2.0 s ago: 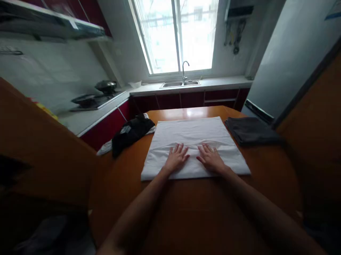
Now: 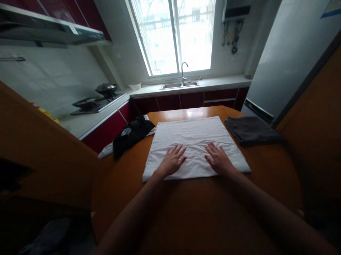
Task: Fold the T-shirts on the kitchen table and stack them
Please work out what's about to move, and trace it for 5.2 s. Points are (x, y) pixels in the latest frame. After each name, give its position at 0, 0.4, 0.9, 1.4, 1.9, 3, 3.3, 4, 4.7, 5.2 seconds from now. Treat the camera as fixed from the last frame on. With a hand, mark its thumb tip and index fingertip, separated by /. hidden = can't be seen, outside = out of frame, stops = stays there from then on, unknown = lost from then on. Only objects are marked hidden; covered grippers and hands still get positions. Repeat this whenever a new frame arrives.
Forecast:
white T-shirt: (193, 146) (193, 146) (193, 146) (191, 147) (193, 173) (193, 176) (193, 176) (193, 176) (190, 181) (192, 179)
left hand: (185, 158)/(186, 148) (158, 166)/(160, 157) (159, 178)/(163, 165) (144, 182)/(155, 179) (125, 229)/(138, 222) (181, 193)/(180, 175) (180, 203)/(179, 182) (145, 211)/(148, 193) (127, 240)/(137, 229) (121, 234)/(136, 226)
right hand: (205, 157)/(204, 147) (223, 158)/(221, 149) (228, 163)/(225, 154) (244, 171)/(239, 171) (265, 213)/(257, 215) (206, 191)/(204, 173) (210, 199)/(208, 179) (251, 191)/(250, 175) (271, 229)/(262, 224) (275, 223)/(264, 219)

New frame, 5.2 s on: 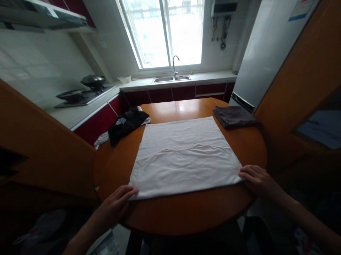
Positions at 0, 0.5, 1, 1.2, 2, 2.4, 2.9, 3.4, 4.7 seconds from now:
white T-shirt: (184, 154) (185, 160) (183, 178) (181, 162) (182, 157) (182, 157) (178, 139) (176, 125) (181, 153)
left hand: (125, 200)/(137, 193) (119, 200)/(128, 193) (91, 204)/(92, 200) (99, 178)/(99, 178) (143, 145)/(143, 147) (144, 146)/(142, 148) (131, 134)/(128, 136) (108, 128)/(100, 125) unknown
right hand: (246, 178)/(239, 177) (252, 179)/(246, 176) (275, 177)/(271, 182) (254, 147)/(252, 147) (214, 132)/(213, 133) (213, 133)/(215, 133) (219, 119)/(222, 119) (239, 109)/(241, 108) (246, 113)/(251, 109)

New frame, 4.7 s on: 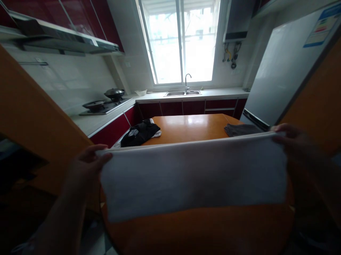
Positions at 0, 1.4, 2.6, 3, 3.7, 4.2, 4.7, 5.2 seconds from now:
white T-shirt: (194, 177) (188, 171) stops
right hand: (268, 138)/(273, 134) (190, 160)/(190, 151) (215, 171)/(217, 161) (223, 163)/(225, 153) (208, 168)/(209, 159) stops

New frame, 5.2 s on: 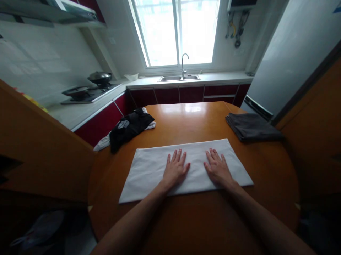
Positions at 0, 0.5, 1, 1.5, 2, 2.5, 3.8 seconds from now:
white T-shirt: (185, 169) (185, 169) (185, 169) (188, 171) (187, 170) (187, 170) (210, 172)
left hand: (189, 164)/(186, 153) (149, 157)/(146, 151) (131, 172)/(128, 174) (136, 172)/(131, 177) (135, 170)/(132, 160) (136, 171)/(136, 159) (203, 155)/(202, 136)
right hand: (206, 162)/(206, 151) (206, 162)/(206, 151) (206, 162)/(206, 152) (206, 162)/(206, 152) (206, 162)/(206, 152) (196, 160)/(198, 149) (199, 142)/(194, 146)

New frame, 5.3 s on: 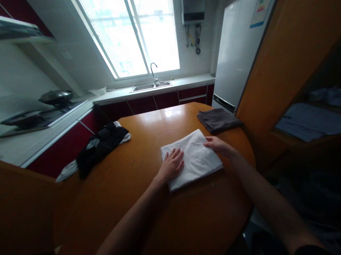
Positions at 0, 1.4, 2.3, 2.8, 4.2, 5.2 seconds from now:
left hand: (183, 162)/(183, 152) (185, 162)/(186, 152) (181, 151)/(179, 142) (188, 164)/(187, 153) (184, 159)/(182, 148) (192, 166)/(191, 155)
right hand: (203, 147)/(199, 142) (210, 147)/(208, 142) (191, 149)/(192, 140) (194, 151)/(194, 142) (210, 136)/(207, 133) (203, 146)/(205, 148)

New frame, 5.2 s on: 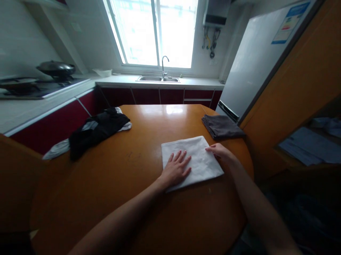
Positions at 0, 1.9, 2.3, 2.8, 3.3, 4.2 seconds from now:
white T-shirt: (192, 161) (240, 119) (239, 114) (231, 117) (227, 121) (224, 123)
left hand: (191, 169)/(191, 158) (213, 129)/(206, 120) (218, 118)/(212, 110) (213, 122)/(209, 114) (212, 123)/(207, 116) (210, 119)/(207, 111)

